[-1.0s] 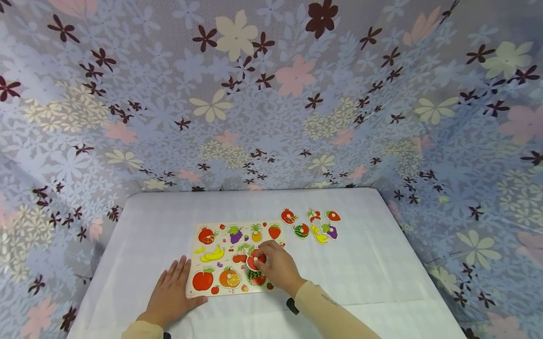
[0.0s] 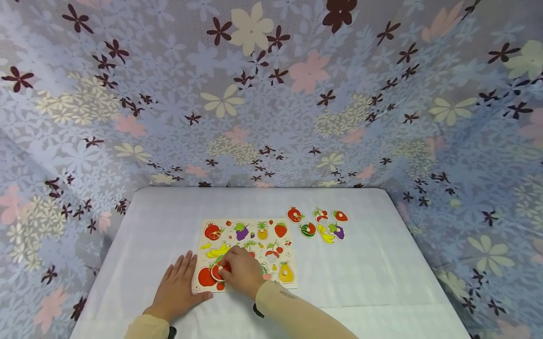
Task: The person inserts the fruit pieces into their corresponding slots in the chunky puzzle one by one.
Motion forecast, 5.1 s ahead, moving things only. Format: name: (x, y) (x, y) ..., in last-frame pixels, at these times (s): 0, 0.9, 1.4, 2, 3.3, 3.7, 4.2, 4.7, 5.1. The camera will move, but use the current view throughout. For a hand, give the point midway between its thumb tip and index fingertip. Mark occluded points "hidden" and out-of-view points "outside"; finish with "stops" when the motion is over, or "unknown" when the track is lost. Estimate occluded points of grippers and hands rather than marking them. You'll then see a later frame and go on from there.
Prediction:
red apple puzzle piece: (219, 271) (206, 276) (205, 274) (204, 274) (207, 276) (207, 271) stops
right hand: (229, 268) (214, 273) (214, 271) (214, 270) (222, 272) (249, 268) (292, 252) (313, 243) (316, 234)

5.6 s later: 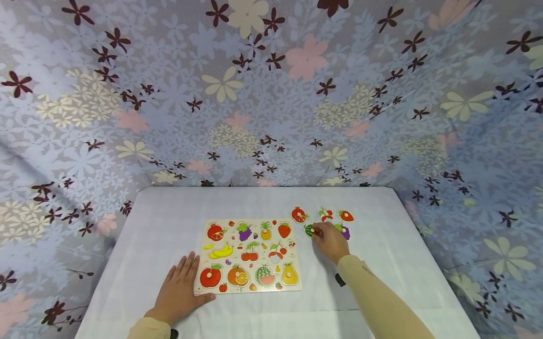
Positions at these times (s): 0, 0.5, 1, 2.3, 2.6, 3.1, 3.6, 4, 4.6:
watermelon puzzle piece: (311, 230) (312, 230) (310, 235) (294, 259) (289, 264) (280, 276) (272, 282) stops
right hand: (319, 231) (317, 233) (316, 235) (302, 260) (296, 266) (286, 277) (279, 281) stops

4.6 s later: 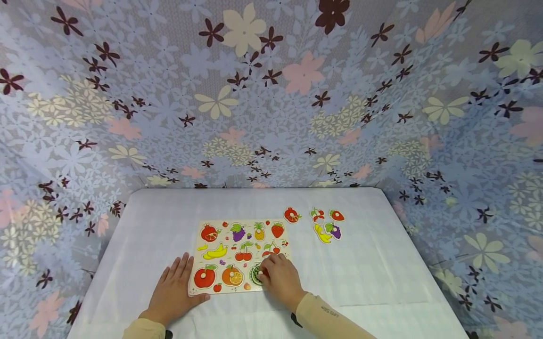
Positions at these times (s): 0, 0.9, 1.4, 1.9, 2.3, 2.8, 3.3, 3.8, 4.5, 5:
watermelon puzzle piece: (259, 274) (256, 273) (255, 273) (256, 273) (256, 273) (255, 272) (255, 274) (265, 283) stops
right hand: (266, 273) (262, 274) (263, 275) (263, 275) (263, 274) (263, 274) (266, 271) (297, 256) (334, 238) (332, 237)

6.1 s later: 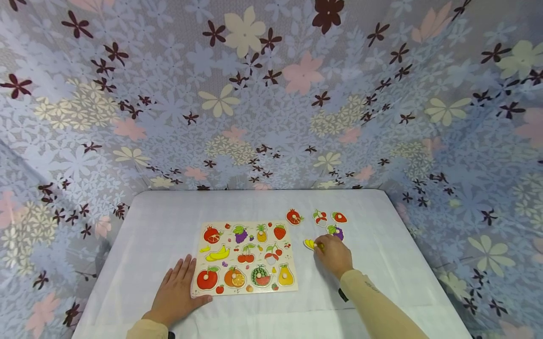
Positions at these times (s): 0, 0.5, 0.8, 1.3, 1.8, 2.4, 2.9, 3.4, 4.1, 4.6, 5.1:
yellow banana puzzle piece: (312, 245) (302, 244) (289, 245) (258, 248) (229, 251) (217, 253) (214, 254) (213, 254) (213, 254) (217, 253) (217, 253)
right hand: (321, 246) (309, 245) (297, 245) (266, 247) (239, 250) (226, 250) (224, 250) (221, 251) (222, 250) (259, 244) (308, 241)

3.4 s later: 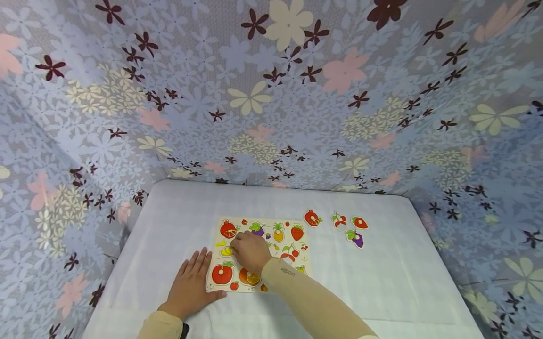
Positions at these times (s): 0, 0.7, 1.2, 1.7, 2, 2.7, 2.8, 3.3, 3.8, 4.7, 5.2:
right hand: (239, 248) (240, 247) (277, 245) (328, 245) (344, 250) (365, 237) (364, 237) (363, 238) (361, 239) stops

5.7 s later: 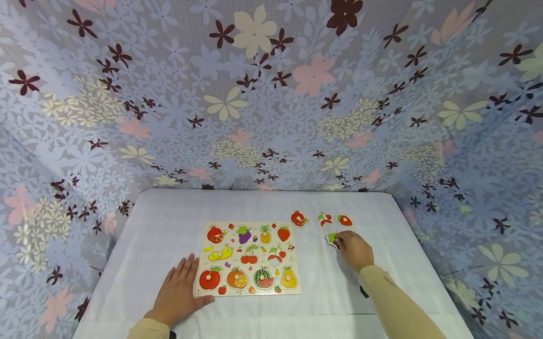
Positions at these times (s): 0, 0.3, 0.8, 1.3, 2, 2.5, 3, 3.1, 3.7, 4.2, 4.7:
purple grape puzzle piece: (334, 239) (320, 234) (282, 233) (258, 234) (244, 233) stops
right hand: (342, 239) (327, 235) (290, 232) (266, 232) (254, 232) stops

